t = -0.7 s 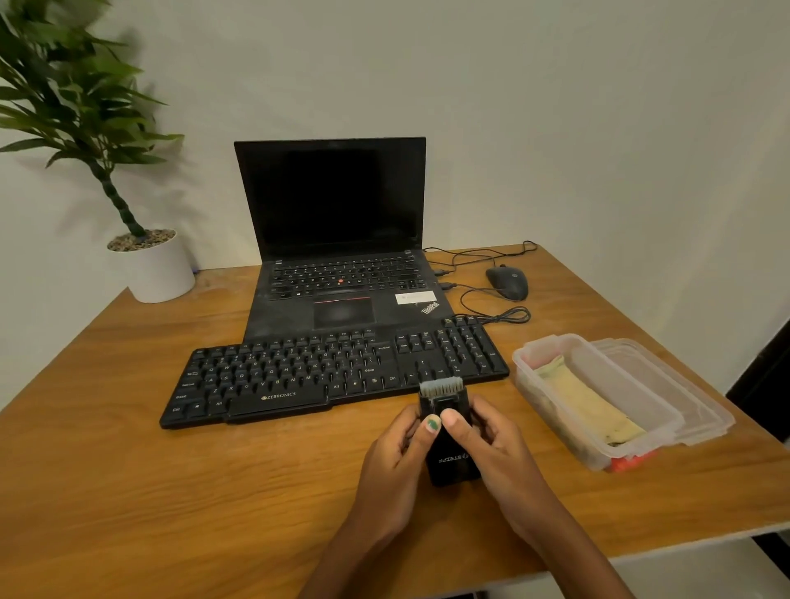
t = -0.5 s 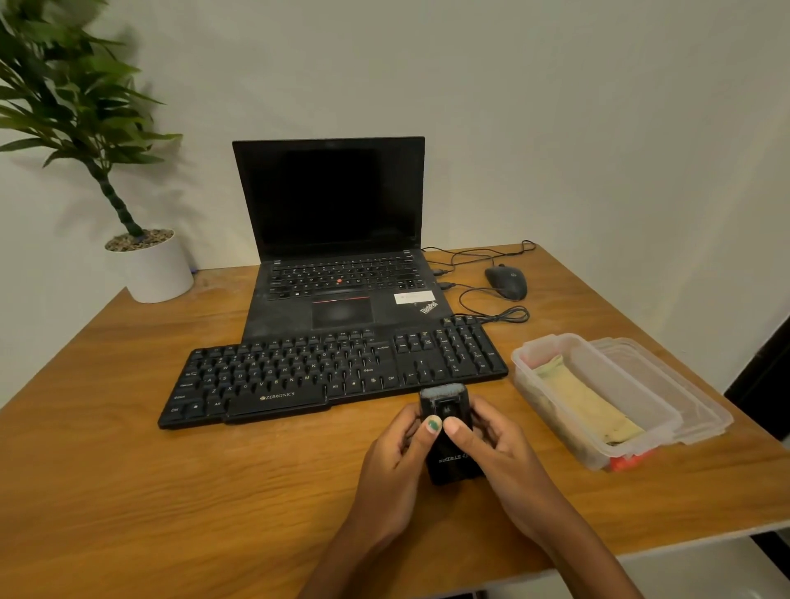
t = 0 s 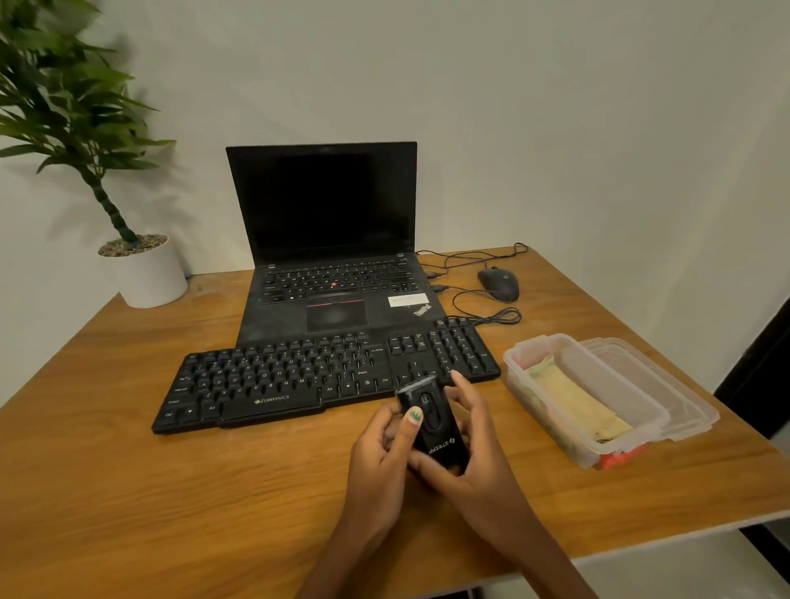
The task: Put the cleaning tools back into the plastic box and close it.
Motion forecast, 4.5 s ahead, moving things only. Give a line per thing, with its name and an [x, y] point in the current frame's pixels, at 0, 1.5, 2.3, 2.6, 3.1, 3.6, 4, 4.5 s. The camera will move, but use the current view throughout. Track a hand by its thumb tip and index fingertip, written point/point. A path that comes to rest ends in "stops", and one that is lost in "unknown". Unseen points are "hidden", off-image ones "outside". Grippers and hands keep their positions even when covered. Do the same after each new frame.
black cleaning brush tool: [433, 425] [585, 402] stops
clear plastic box with red latches: [581, 403] [581, 403] [591, 402] [592, 405] [589, 407] [590, 407] [596, 410] [585, 407]
clear plastic lid: [652, 387] [653, 386] [660, 376] [634, 374] [599, 384] [597, 387] [606, 390] [592, 390]
left hand: [417, 415]/[430, 406] [481, 436]/[488, 424] [600, 425]/[522, 359] [600, 429]/[526, 362] [576, 411]/[524, 362] [579, 400]/[505, 352] [578, 355]/[559, 321] [547, 333]/[538, 337]
right hand: [408, 456]/[448, 371] [676, 405]/[723, 388] [688, 401]/[740, 380] [643, 405]/[654, 383] [584, 446]/[580, 413] [577, 457]/[577, 436] [585, 446]/[575, 428] [606, 432]/[621, 390]

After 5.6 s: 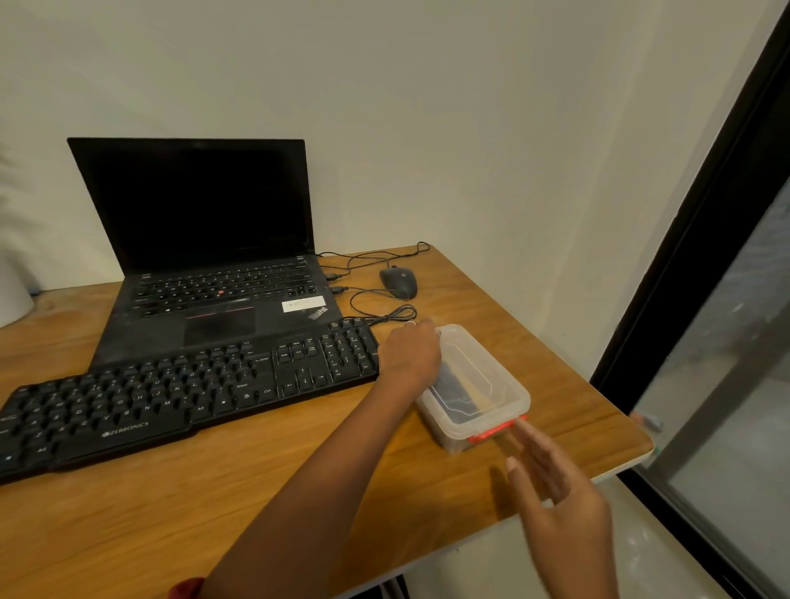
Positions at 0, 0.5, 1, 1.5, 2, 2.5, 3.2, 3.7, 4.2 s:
black cleaning brush tool: [452, 393] [452, 393] [452, 393] [474, 423] [473, 424] [472, 420] [398, 328] stops
clear plastic box with red latches: [468, 395] [471, 393] [468, 396] [476, 422] [479, 419] [477, 413] [411, 330] stops
clear plastic lid: [469, 378] [473, 378] [471, 383] [479, 408] [483, 407] [480, 400] [411, 318] stops
left hand: [431, 325]/[427, 327] [431, 325]/[428, 327] [435, 327]/[433, 332] [461, 335]/[429, 364] [442, 351]/[442, 336] [476, 413]/[442, 349] [336, 419]/[300, 361] [299, 403]/[280, 360] [249, 413]/[239, 369]
right hand: [499, 460]/[510, 416] [472, 471]/[507, 434] [470, 437]/[495, 399] [479, 471]/[503, 416] [470, 466]/[503, 416] [466, 450]/[500, 412] [389, 369]/[422, 320] [336, 398]/[352, 342] [260, 413]/[255, 373]

